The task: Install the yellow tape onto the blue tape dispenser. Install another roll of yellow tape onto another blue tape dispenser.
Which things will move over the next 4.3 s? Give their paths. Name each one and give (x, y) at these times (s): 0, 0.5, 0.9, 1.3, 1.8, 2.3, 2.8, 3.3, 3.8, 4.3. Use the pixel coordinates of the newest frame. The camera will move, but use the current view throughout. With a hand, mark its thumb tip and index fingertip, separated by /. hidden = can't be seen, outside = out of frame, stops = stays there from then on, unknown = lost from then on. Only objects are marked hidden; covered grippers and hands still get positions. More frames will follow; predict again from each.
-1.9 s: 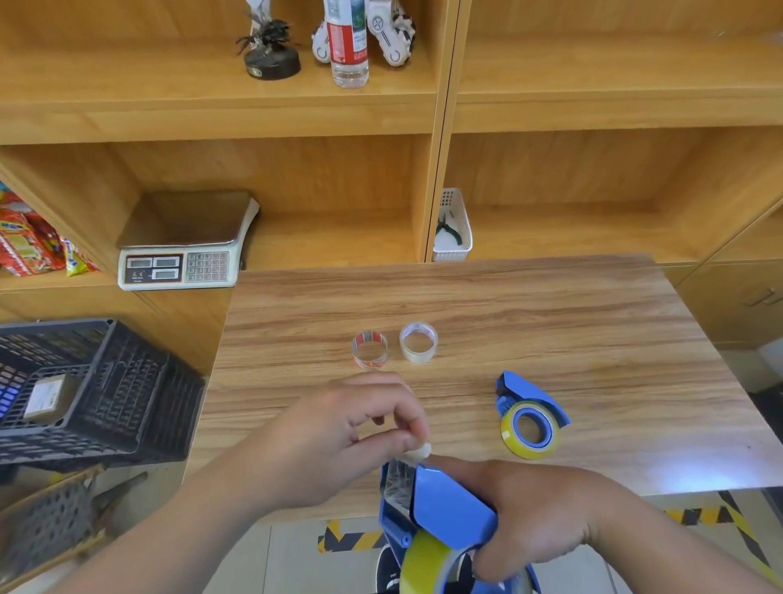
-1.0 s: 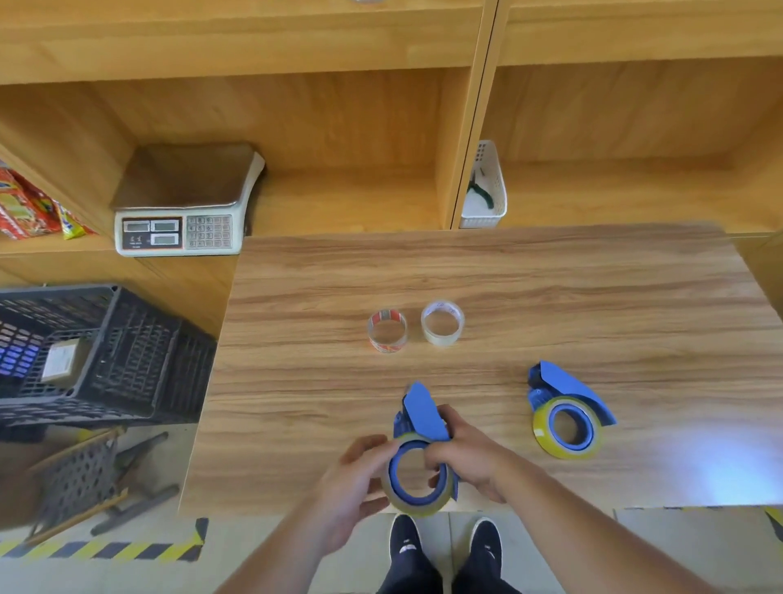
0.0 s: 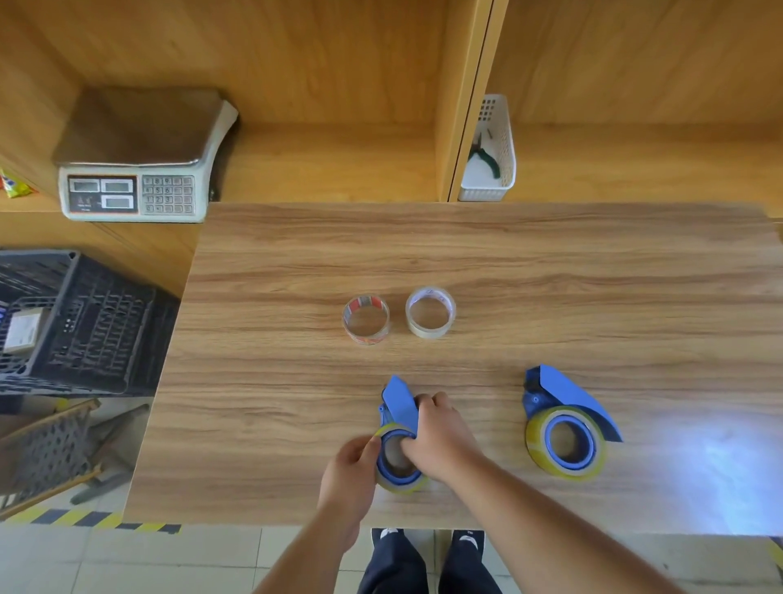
wide blue tape dispenser with yellow tape: (568, 424) (568, 424) (565, 423) (559, 421) (543, 426) (533, 436) (529, 444) (550, 517) (552, 567) (547, 551)
left hand: (374, 437)/(384, 439) (390, 438)/(384, 431) (519, 493)/(516, 476) (534, 493)/(525, 481) (551, 459)/(519, 442) (526, 473)/(502, 442) (529, 451)/(507, 423) (524, 575)/(541, 521) outside outside/(520, 569)
right hand: (409, 438)/(414, 405) (474, 418)/(476, 378) (588, 435)/(601, 380) (576, 421)/(575, 393) (557, 440)/(577, 431) (542, 465)/(534, 423) (529, 476)/(529, 404) (566, 549)/(530, 505) outside/(527, 577) (559, 583)/(536, 572)

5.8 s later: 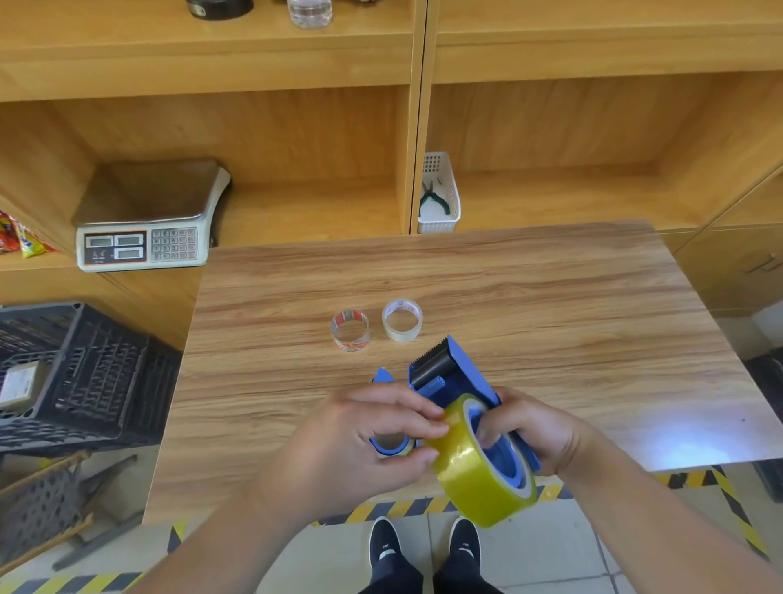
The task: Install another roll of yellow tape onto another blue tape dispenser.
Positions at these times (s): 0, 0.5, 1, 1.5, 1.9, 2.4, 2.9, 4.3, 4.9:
wide blue tape dispenser with yellow tape: (471, 432) (476, 420) (484, 400) (493, 359) (494, 330) (491, 355) (476, 389) (483, 382) (489, 385)
left hand: (434, 447)/(445, 419) (435, 434)/(443, 404) (448, 406)/(452, 393) (441, 391)/(445, 380) (419, 376)/(438, 345) (454, 419)/(447, 342) (435, 430)/(446, 355) (425, 421)/(439, 378) (421, 424)/(445, 380)
right hand: (475, 445)/(453, 447) (478, 437)/(454, 431) (488, 417)/(453, 404) (491, 373)/(471, 356) (513, 352)/(502, 312) (489, 383)/(469, 368) (489, 414)/(449, 402) (493, 394)/(472, 374) (503, 393)/(472, 328)

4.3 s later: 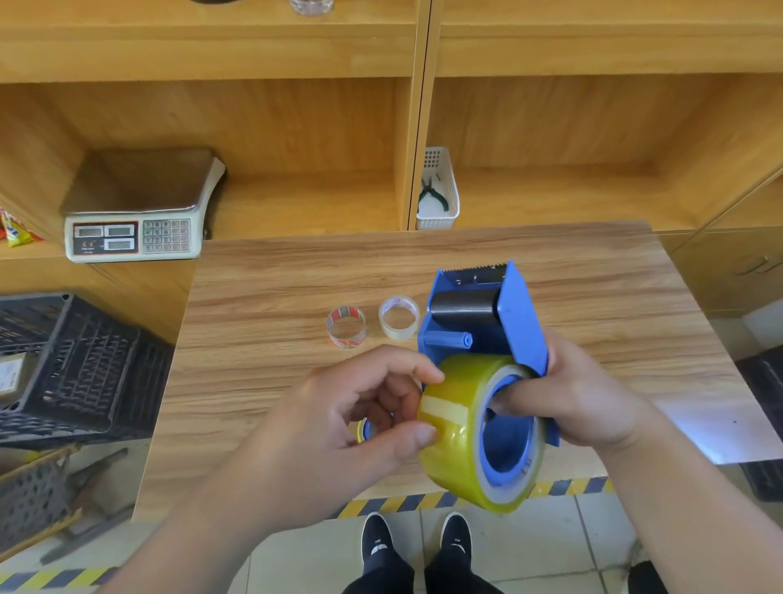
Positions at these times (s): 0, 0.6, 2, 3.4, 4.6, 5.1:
wide blue tape dispenser with yellow tape: (486, 387) (492, 391) (483, 478) (618, 428) (642, 435) (631, 415)
left hand: (426, 428)/(442, 384) (423, 430)/(448, 386) (379, 533)/(387, 527) (569, 484)/(578, 445) (609, 470)/(610, 437) (583, 453)/(588, 408)
right hand: (496, 399)/(474, 378) (505, 398)/(476, 332) (498, 466)/(470, 374) (605, 453)/(589, 424) (630, 444)/(617, 398) (628, 426)/(612, 347)

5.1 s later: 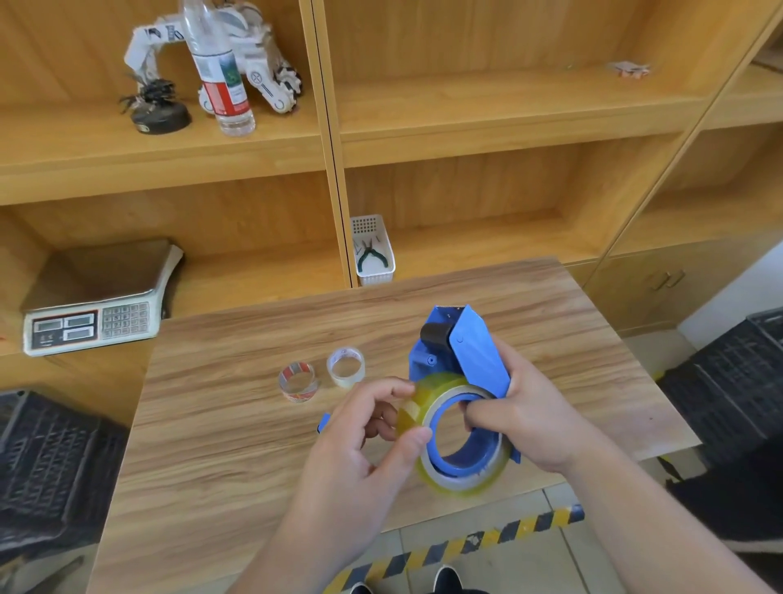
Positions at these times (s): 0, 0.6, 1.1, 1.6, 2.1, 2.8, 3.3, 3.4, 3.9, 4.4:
wide blue tape dispenser with yellow tape: (458, 402) (442, 405) (441, 410) (445, 409) (445, 413) (457, 403) (468, 415) (471, 419) (489, 427) (496, 429)
left hand: (423, 434)/(416, 398) (414, 447)/(422, 391) (411, 451)/(397, 424) (411, 444)/(398, 431) (408, 443)/(416, 423) (423, 469)/(422, 403) (422, 452)/(428, 407) (422, 443)/(432, 413) (442, 442)/(453, 414) (452, 442)/(461, 422)
right hand: (468, 413)/(446, 355) (462, 419)/(432, 358) (459, 419)/(431, 360) (460, 417)/(435, 362) (457, 418)/(432, 363) (466, 425)/(457, 396) (473, 438)/(465, 421) (477, 444)/(467, 428) (496, 448)/(480, 432) (503, 444)/(494, 439)

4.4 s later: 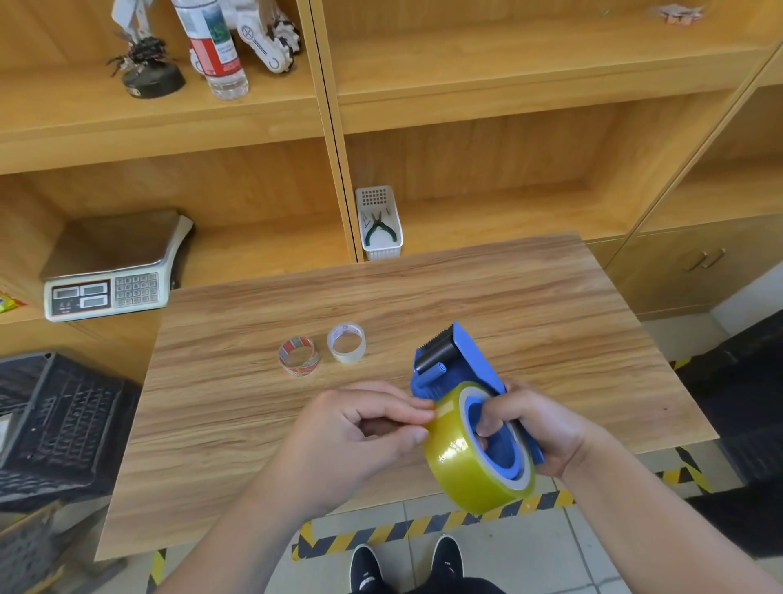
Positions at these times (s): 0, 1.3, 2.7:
wide blue tape dispenser with yellow tape: (473, 421) (471, 345) (512, 324)
left hand: (424, 433)/(434, 414) (434, 401)/(417, 351) (503, 403)/(442, 336)
right hand: (481, 437)/(471, 431) (466, 362)/(469, 311) (493, 353)/(485, 322)

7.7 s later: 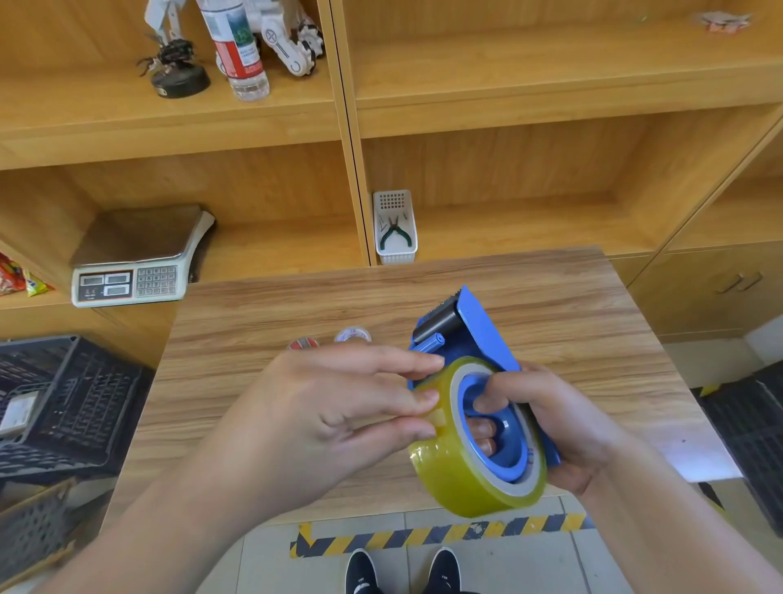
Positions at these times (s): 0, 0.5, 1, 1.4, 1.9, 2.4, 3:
wide blue tape dispenser with yellow tape: (475, 408) (467, 413) (463, 425) (462, 425) (469, 432) (463, 416) (445, 427)
right hand: (478, 415)/(473, 411) (473, 419)/(472, 419) (465, 430)/(456, 428) (464, 430)/(455, 425) (468, 441)/(463, 437) (464, 425)/(443, 414) (449, 437)/(433, 428)

